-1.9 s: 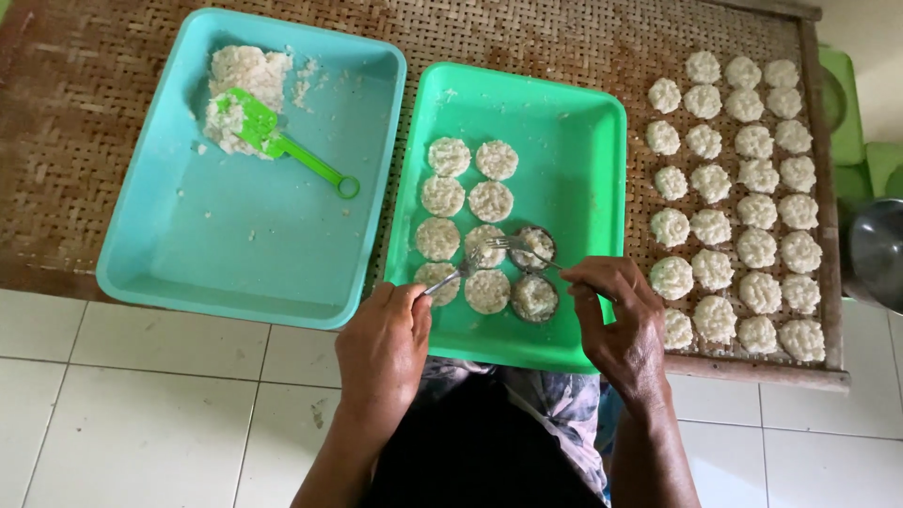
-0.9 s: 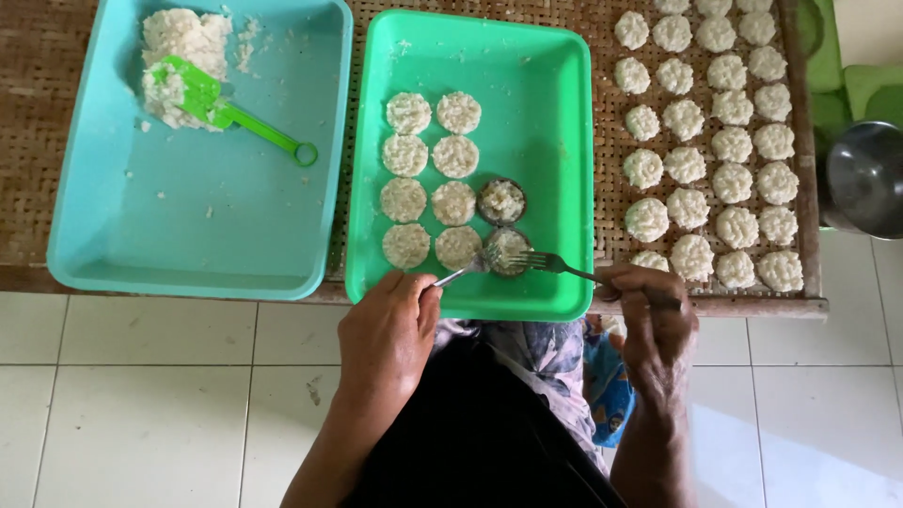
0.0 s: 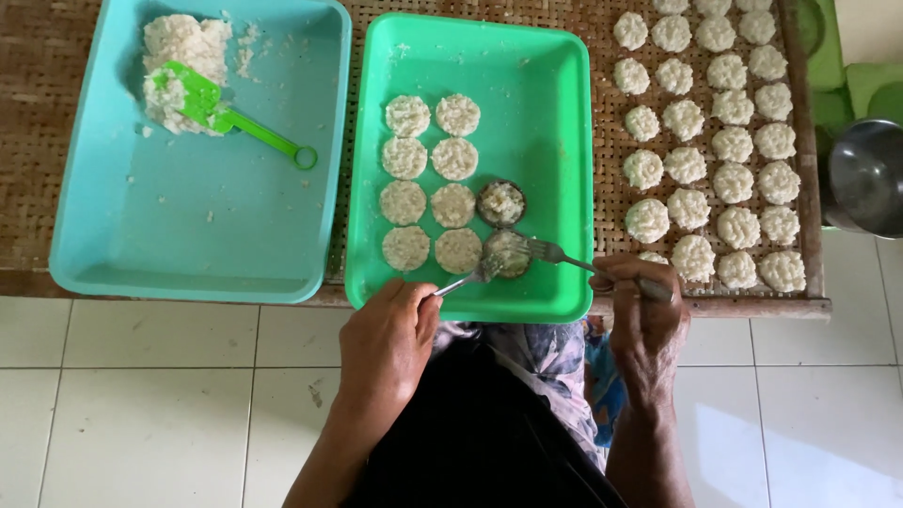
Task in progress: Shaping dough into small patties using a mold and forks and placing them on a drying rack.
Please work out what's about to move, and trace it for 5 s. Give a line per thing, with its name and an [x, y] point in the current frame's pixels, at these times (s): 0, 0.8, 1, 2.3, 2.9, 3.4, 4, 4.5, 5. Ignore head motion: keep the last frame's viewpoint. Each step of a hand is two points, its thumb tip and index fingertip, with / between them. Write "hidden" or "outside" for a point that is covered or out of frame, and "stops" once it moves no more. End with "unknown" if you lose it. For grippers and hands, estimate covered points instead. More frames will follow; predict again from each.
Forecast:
metal fork: [454, 285] [442, 274] [447, 276] [433, 283] [431, 287] [451, 286] [459, 292] [444, 287] [443, 282]
metal fork: [590, 268] [573, 259] [585, 262] [570, 273] [580, 253] [594, 274] [587, 256] [593, 279] [594, 269]
left hand: [438, 302]/[433, 293] [433, 288]/[426, 280] [437, 291]/[430, 283] [410, 305]/[406, 292] [410, 307]/[405, 297] [439, 300]/[434, 290] [444, 308]/[439, 300] [428, 303]/[422, 295] [425, 298]/[420, 291]
right hand: [626, 276]/[610, 275] [609, 269]/[595, 272] [618, 272]/[606, 271] [605, 285]/[591, 270] [611, 256]/[599, 250] [634, 269]/[616, 265] [624, 253]/[608, 252] [628, 273]/[607, 273] [631, 274]/[616, 272]

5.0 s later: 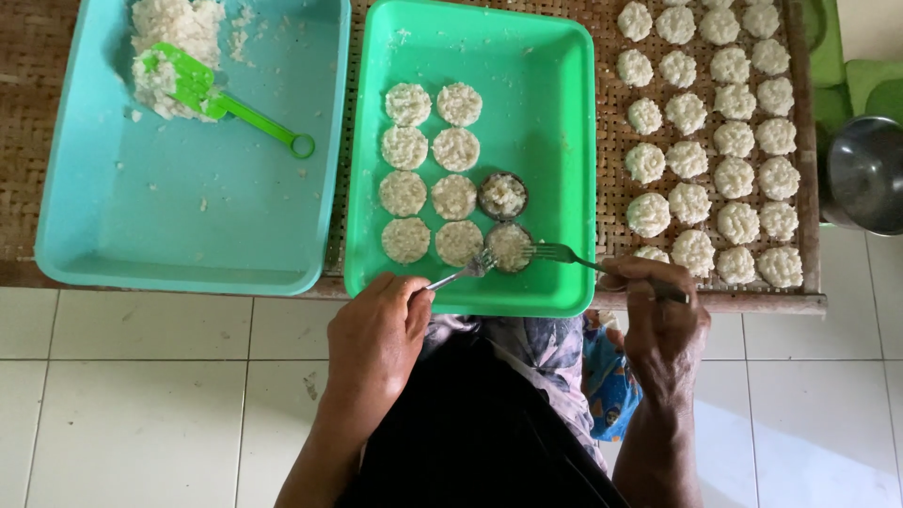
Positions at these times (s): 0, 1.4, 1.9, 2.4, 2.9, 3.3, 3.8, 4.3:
metal fork: [447, 279] [448, 225] [444, 229] [442, 228] [440, 224] [443, 224] [440, 223] [452, 227]
metal fork: [601, 268] [590, 197] [592, 220] [576, 215] [567, 203] [573, 209] [575, 194] [594, 207]
left hand: [429, 296]/[423, 288] [435, 241]/[426, 234] [431, 248]/[423, 241] [428, 247]/[421, 240] [430, 239]/[420, 234] [434, 239]/[425, 232] [429, 240]/[423, 233] [445, 244]/[437, 236]
right hand: [639, 273]/[623, 271] [624, 202]/[605, 195] [624, 221]/[604, 216] [608, 220]/[588, 216] [598, 205]/[579, 202] [607, 210]/[589, 204] [608, 201]/[589, 195] [631, 215]/[610, 209]

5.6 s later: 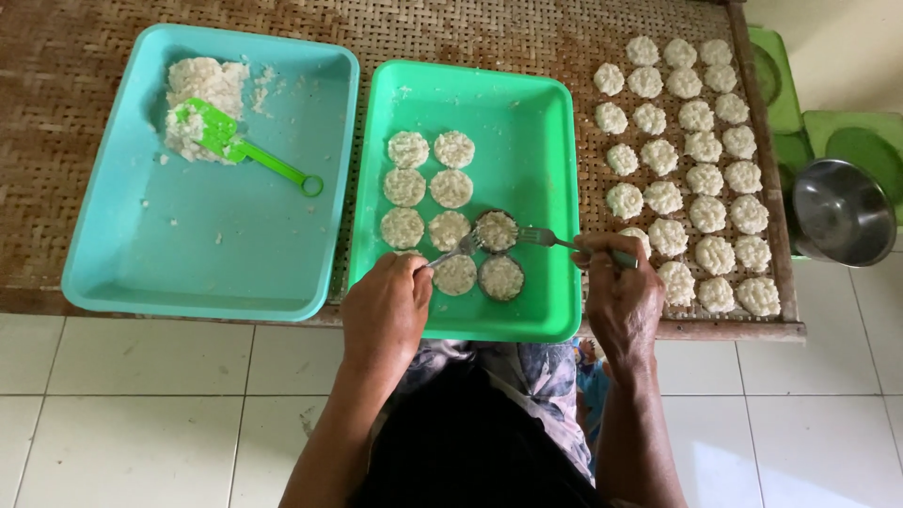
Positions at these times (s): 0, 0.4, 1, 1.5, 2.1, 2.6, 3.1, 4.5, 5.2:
metal fork: [439, 261] [429, 257] [426, 258] [435, 261] [390, 219] [328, 208] [324, 214] [338, 211] [337, 213]
metal fork: [574, 247] [569, 246] [549, 231] [559, 235] [370, 261] [312, 250] [307, 248] [318, 248] [318, 248]
metal ring mold: [501, 277] [501, 277] [501, 277] [501, 277] [499, 277] [497, 277] [497, 275] [502, 180] [503, 180]
left hand: [429, 275]/[421, 269] [419, 272]/[412, 267] [412, 276]/[405, 272] [426, 274]/[423, 269] [368, 244]/[378, 259] [305, 240]/[318, 241] [302, 239]/[315, 241] [310, 237]/[323, 243] [313, 239]/[325, 243]
right hand: [601, 253]/[584, 246] [600, 252]/[581, 249] [575, 239]/[560, 234] [593, 269]/[571, 265] [472, 300]/[460, 277] [482, 301]/[502, 255] [478, 296]/[495, 252] [484, 202]/[495, 161] [490, 249]/[497, 199]

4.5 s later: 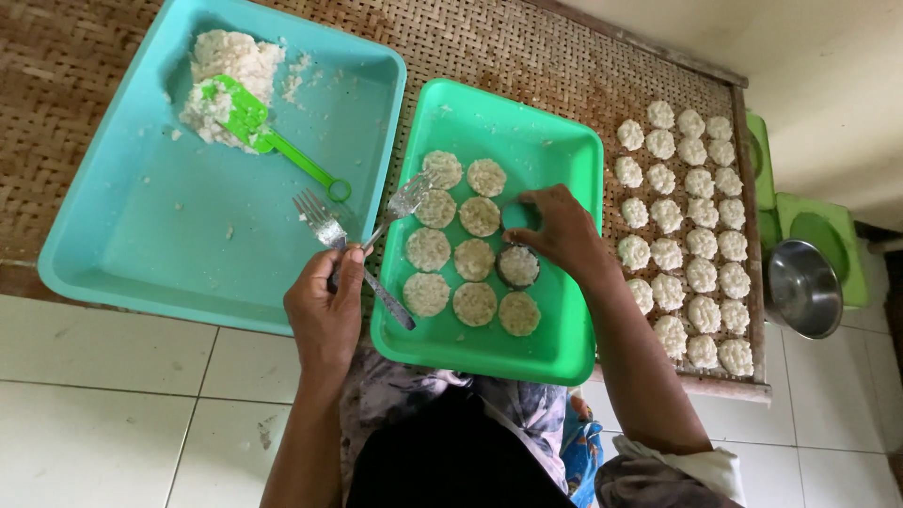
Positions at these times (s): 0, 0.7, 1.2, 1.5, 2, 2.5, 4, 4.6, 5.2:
metal fork: [382, 227] [382, 229] [383, 231] [381, 230] [381, 230] [386, 225] [161, 196] [144, 199] [139, 195]
metal fork: [354, 262] [355, 263] [355, 266] [353, 263] [353, 262] [354, 259] [159, 247] [145, 250] [135, 227]
metal ring mold: [518, 265] [519, 266] [520, 265] [519, 264] [517, 268] [546, 193] [524, 175] stops
green plastic spatula: [275, 140] [275, 140] [275, 140] [275, 140] [275, 140] [275, 140] [269, 147] [249, 108] [332, 121]
left hand: [351, 251]/[358, 258] [354, 253]/[361, 258] [355, 255]/[360, 260] [355, 252]/[359, 258] [354, 251]/[359, 257] [356, 250]/[362, 257] [155, 241]/[186, 248] [137, 244]/[178, 262] [114, 221]/[148, 234]
right hand: [507, 239]/[521, 201] [511, 287]/[524, 239] [498, 284]/[525, 245] [500, 284]/[525, 238] [527, 258]/[525, 243] [562, 189]/[561, 182] [301, 167]/[287, 133] [303, 104]/[262, 103] [364, 136]/[340, 110]

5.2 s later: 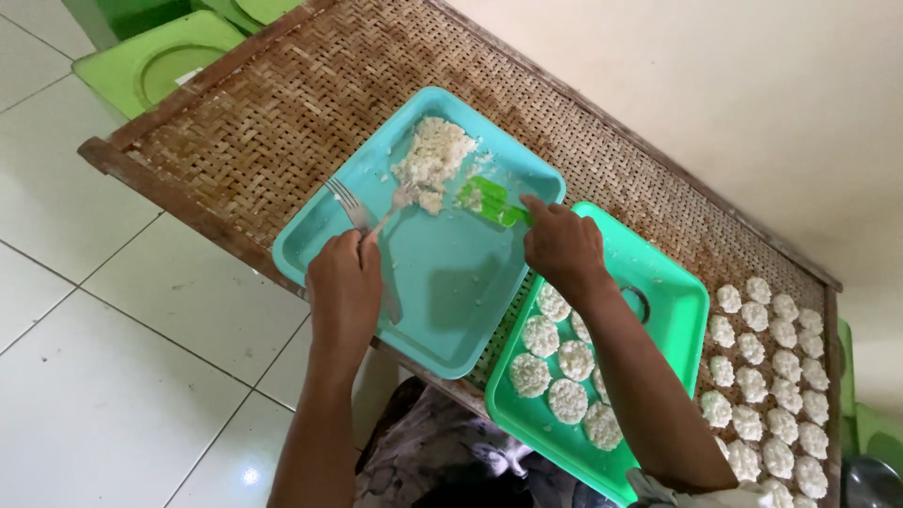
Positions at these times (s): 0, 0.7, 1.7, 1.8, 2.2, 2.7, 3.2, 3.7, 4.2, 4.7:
metal fork: [384, 222] [391, 221] [633, 334] [648, 353] [639, 360] [626, 359] [620, 349] [571, 304] [510, 248] [394, 206]
metal fork: [368, 243] [380, 227] [599, 351] [614, 365] [620, 374] [605, 371] [598, 364] [602, 359] [487, 270] [381, 230]
green plastic spatula: [519, 214] [469, 229] [740, 393] [727, 402] [711, 393] [726, 394] [731, 396] [740, 396] [669, 279] [495, 173]
left hand: [364, 234]/[367, 250] [378, 231]/[376, 248] [611, 348]/[599, 339] [627, 362]/[610, 352] [635, 370]/[619, 360] [617, 366]/[603, 357] [612, 357]/[597, 348] [617, 356]/[600, 349] [497, 267]/[487, 268] [383, 216]/[378, 242]
right hand: [537, 234]/[522, 207] [481, 242]/[471, 227] [731, 411]/[730, 382] [728, 424]/[722, 394] [711, 412]/[701, 391] [725, 413]/[714, 391] [735, 419]/[718, 395] [746, 418]/[728, 395] [673, 301]/[667, 277] [516, 185]/[497, 172]

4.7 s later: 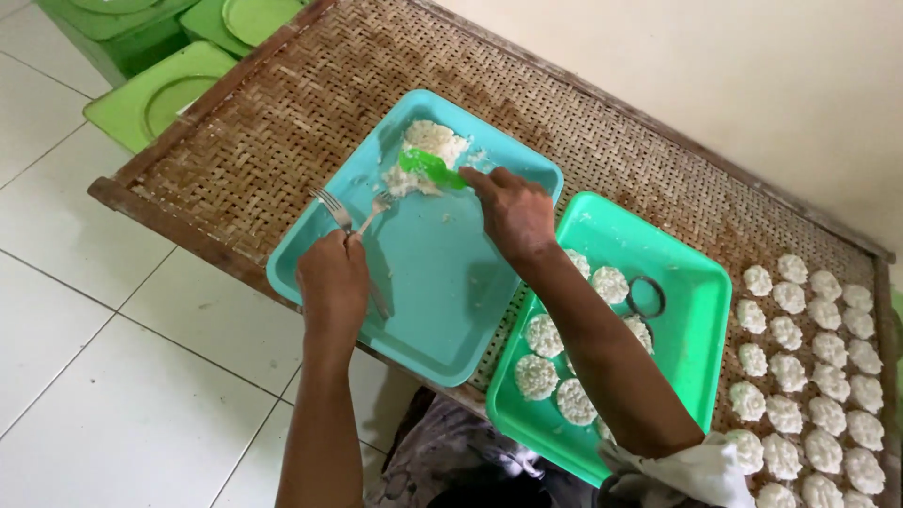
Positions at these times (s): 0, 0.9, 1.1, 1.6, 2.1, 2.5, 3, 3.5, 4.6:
metal fork: [364, 226] [411, 235] [527, 243] [619, 298] [633, 301] [526, 248] [400, 244] [614, 300] [636, 355]
metal fork: [354, 250] [392, 249] [504, 262] [595, 313] [615, 313] [498, 281] [378, 282] [574, 333] [771, 435]
green plastic spatula: [459, 179] [507, 220] [634, 240] [707, 322] [717, 319] [659, 260] [460, 191] [476, 206] [476, 206]
left hand: [353, 237]/[355, 261] [393, 248]/[393, 276] [511, 259]/[502, 270] [608, 305]/[594, 302] [627, 309]/[613, 307] [506, 269]/[499, 276] [379, 272]/[383, 285] [586, 323]/[585, 331] [622, 364]/[621, 353]
right hand: [485, 187]/[464, 177] [527, 234]/[514, 209] [654, 271]/[644, 237] [735, 344]/[721, 319] [745, 341]/[734, 322] [685, 301]/[695, 273] [472, 213]/[484, 184] [593, 404]/[587, 377] [810, 451]/[807, 448]

